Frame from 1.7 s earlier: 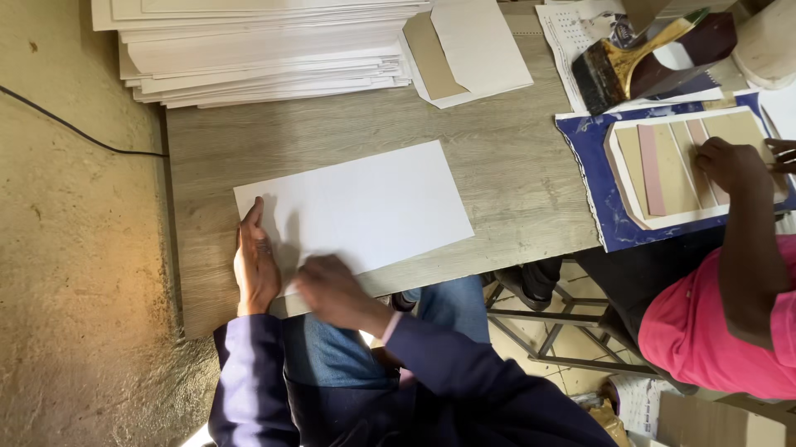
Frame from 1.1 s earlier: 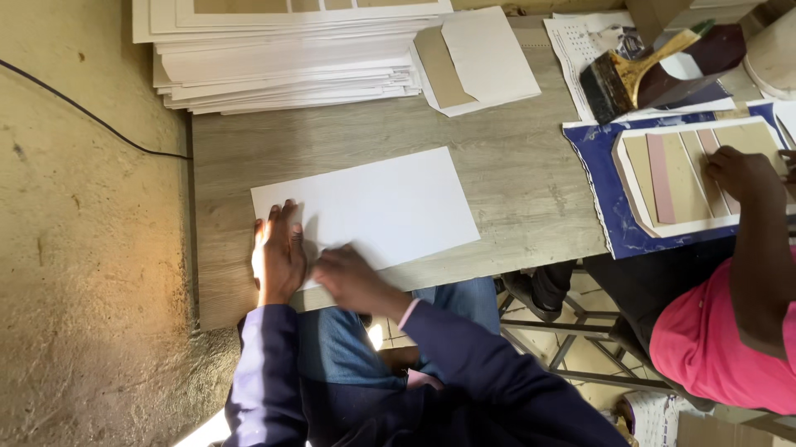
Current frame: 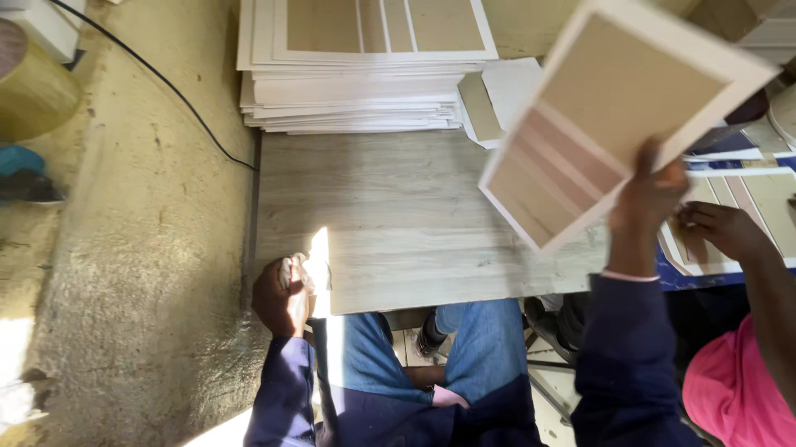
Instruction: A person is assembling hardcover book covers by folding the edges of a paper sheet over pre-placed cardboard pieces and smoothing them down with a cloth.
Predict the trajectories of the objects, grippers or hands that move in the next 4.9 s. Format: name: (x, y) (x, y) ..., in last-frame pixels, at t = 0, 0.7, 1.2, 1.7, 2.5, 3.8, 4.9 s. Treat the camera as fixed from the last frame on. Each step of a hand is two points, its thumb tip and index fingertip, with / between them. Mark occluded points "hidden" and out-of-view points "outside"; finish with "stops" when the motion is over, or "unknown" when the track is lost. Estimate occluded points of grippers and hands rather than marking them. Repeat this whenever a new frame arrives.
white paper-wrapped book cover with pinkish spine strips: (603, 130) (397, 23) (393, 42) (393, 42) (393, 42) (393, 42) hidden
white paper book cover with tan cardboard panels: (498, 99) (498, 99) (498, 99) (517, 109) (500, 285) (433, 310) (416, 281)
crumpled white cloth: (297, 271) (305, 272) (311, 282) (308, 289) (377, 203) stops
left hand: (294, 265)/(290, 263) (295, 269)/(291, 264) (309, 291)/(294, 267) (301, 304)/(290, 277) (399, 278)/(385, 284) (342, 318)/(333, 286) (367, 241)/(364, 225)
right hand: (655, 135)/(644, 158) (371, 62)/(359, 38) (498, 109)/(496, 102) (550, 112)/(564, 126) (550, 308)/(539, 296) (554, 263)/(510, 264) (410, 252)/(424, 220)

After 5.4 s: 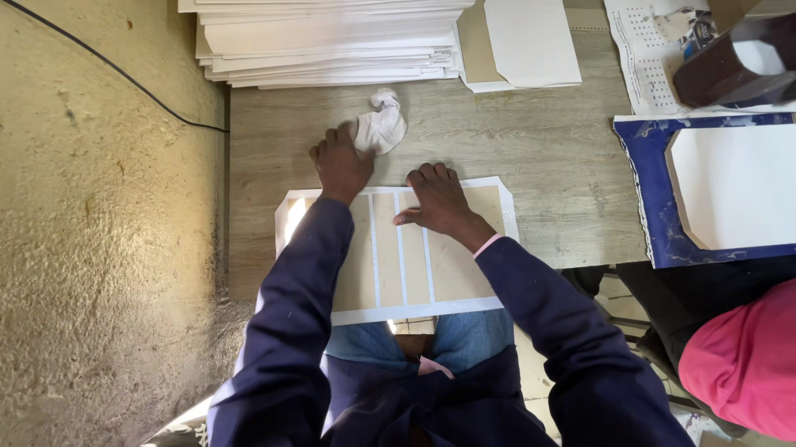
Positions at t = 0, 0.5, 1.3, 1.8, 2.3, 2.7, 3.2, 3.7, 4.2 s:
white paper book cover with tan cardboard panels: (400, 252) (401, 254) (401, 254) (399, 256) (400, 253) (400, 252) (400, 253) (401, 252) (399, 295)
crumpled white cloth: (381, 124) (382, 123) (382, 123) (382, 123) (371, 126) (459, 170) (419, 187) (360, 176) (376, 104)
left hand: (373, 152)/(350, 127) (402, 217)/(393, 201) (370, 214)/(357, 195) (358, 219)/(335, 192) (336, 212)/(330, 198) (333, 212)/(324, 195) (329, 214)/(323, 198) (334, 217)/(329, 198) (351, 330)/(346, 318)
right hand: (394, 220)/(410, 187) (402, 216)/(411, 198) (412, 217)/(433, 202) (434, 221)/(454, 196) (375, 148)/(378, 144) (461, 190)/(475, 181) (444, 205)/(436, 193) (365, 188)/(373, 180) (425, 241)/(420, 217)

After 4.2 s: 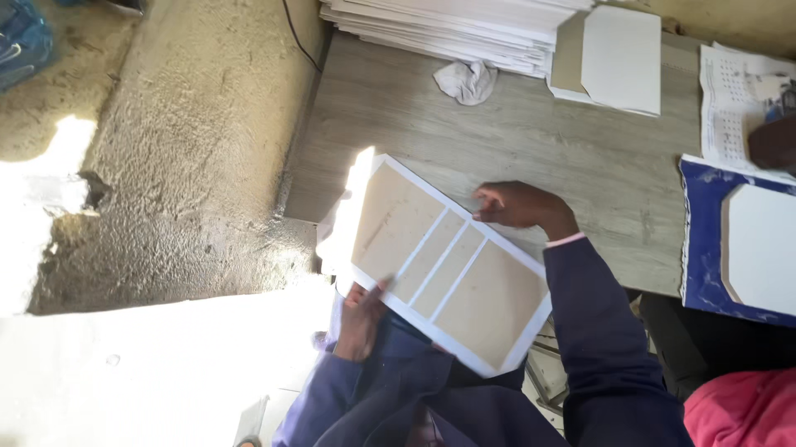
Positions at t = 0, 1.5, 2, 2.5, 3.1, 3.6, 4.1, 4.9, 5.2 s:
white paper book cover with tan cardboard panels: (438, 262) (447, 205) (448, 210) (449, 208) (448, 211) (448, 208) stops
crumpled white cloth: (465, 82) (465, 82) (465, 82) (465, 82) (465, 82) (465, 82) (425, 135) (498, 162) (517, 96)
left hand: (386, 279)/(382, 270) (385, 143)/(381, 134) (438, 178)/(443, 168) (438, 175)/(446, 160) (409, 166)/(411, 152) (399, 165)/(403, 135) (394, 164)/(395, 149) (391, 164)/(392, 154) (404, 247)/(403, 275)
right hand: (478, 219)/(477, 199) (532, 177)/(536, 166) (452, 184)/(469, 152) (454, 181)/(469, 152) (458, 185)/(486, 155) (490, 185)/(524, 176) (434, 152)/(432, 144) (496, 175)/(504, 171) (518, 142)/(529, 108)

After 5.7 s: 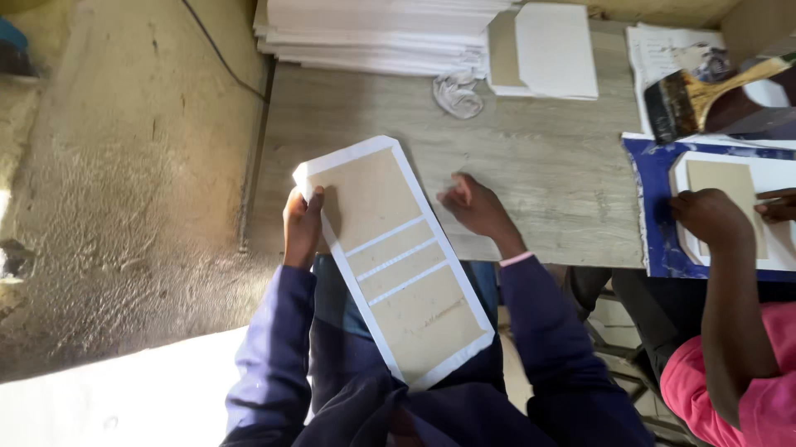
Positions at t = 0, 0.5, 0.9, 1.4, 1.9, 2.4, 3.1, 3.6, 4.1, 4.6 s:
white paper book cover with tan cardboard panels: (394, 260) (396, 225) (395, 231) (390, 239) (389, 239) (398, 234) (405, 239) stops
crumpled white cloth: (458, 94) (458, 94) (458, 94) (458, 94) (458, 94) (458, 94) (458, 94) (458, 94) (458, 94) (409, 138)
left hand: (316, 186)/(319, 187) (353, 122)/(357, 115) (340, 123)/(339, 121) (324, 136)/(323, 136) (326, 145)/(326, 136) (333, 133)/(340, 138) (351, 138)/(353, 137) (372, 154)/(366, 134) (370, 163)/(377, 141) (366, 165)/(374, 156)
right hand: (439, 203)/(450, 177) (458, 138)/(454, 131) (451, 127)/(453, 125) (441, 133)/(436, 135) (442, 130)/(436, 137) (461, 126)/(455, 132) (428, 148)/(431, 134) (377, 160)/(379, 151) (433, 136)/(440, 128) (414, 155)/(424, 151)

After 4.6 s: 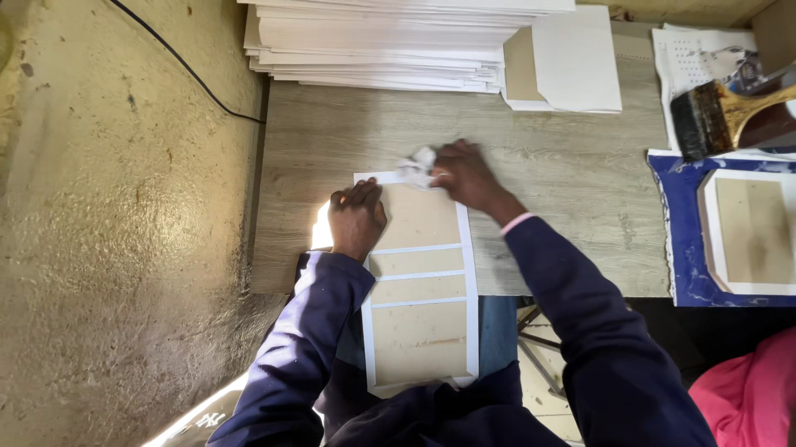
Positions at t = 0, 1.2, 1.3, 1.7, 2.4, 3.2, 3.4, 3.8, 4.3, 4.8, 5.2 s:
white paper book cover with tan cardboard panels: (418, 276) (440, 291) (418, 291) (415, 293) (411, 290) (419, 300) (442, 290) (430, 266) (428, 273) stops
crumpled white cloth: (419, 168) (504, 136) (514, 132) (514, 132) (514, 132) (514, 132) (514, 132) (514, 132) (514, 132) (514, 132) (406, 166)
left hand: (374, 197)/(382, 187) (290, 190)/(326, 161) (340, 185)/(355, 168) (352, 189)/(357, 183) (346, 202)/(345, 195) (347, 212)/(359, 207) (364, 193)/(376, 188) (376, 164)/(376, 161) (405, 184)/(400, 165) (399, 192)/(400, 173) (397, 190)/(401, 177)
right hand: (425, 183)/(435, 178) (545, 162)/(561, 160) (481, 188)/(486, 190) (475, 184)/(476, 177) (472, 190)/(464, 195) (494, 185)/(485, 189) (521, 174)/(505, 176) (427, 190)/(442, 158) (407, 189)/(414, 183) (485, 150)/(486, 149) (412, 182)/(417, 182)

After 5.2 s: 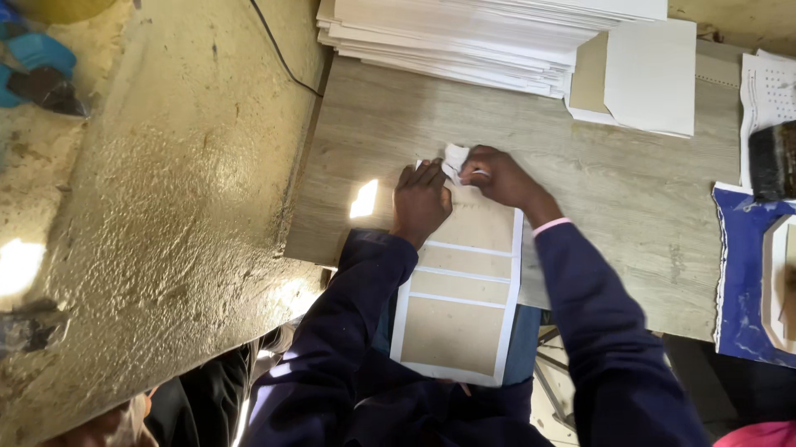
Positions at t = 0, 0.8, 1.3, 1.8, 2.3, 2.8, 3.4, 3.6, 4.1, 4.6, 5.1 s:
white paper book cover with tan cardboard panels: (461, 273) (460, 272) (460, 278) (476, 234) (471, 228) (466, 213) (470, 216) (469, 212) (469, 216) stops
crumpled white cloth: (455, 161) (511, 159) (583, 219) (587, 221) (630, 229) (477, 154) (497, 140) (484, 233) (477, 211) (447, 144) hidden
left hand: (441, 184)/(448, 172) (437, 197)/(448, 187) (412, 288)/(383, 271) (468, 241)/(454, 150) (472, 237)/(460, 199) (466, 211)/(433, 171) (466, 202)/(449, 165) (465, 196)/(443, 160) (451, 189)/(432, 157) (433, 190)/(434, 162) (465, 193)/(438, 161)
right hand: (458, 178)/(463, 179) (522, 177)/(521, 177) (584, 238)/(581, 237) (581, 238)/(585, 235) (613, 240)/(613, 240) (481, 172)/(479, 177) (493, 156)/(492, 161) (475, 261)/(473, 261) (473, 239)/(469, 242) (449, 159)/(448, 161) (536, 190)/(551, 174)

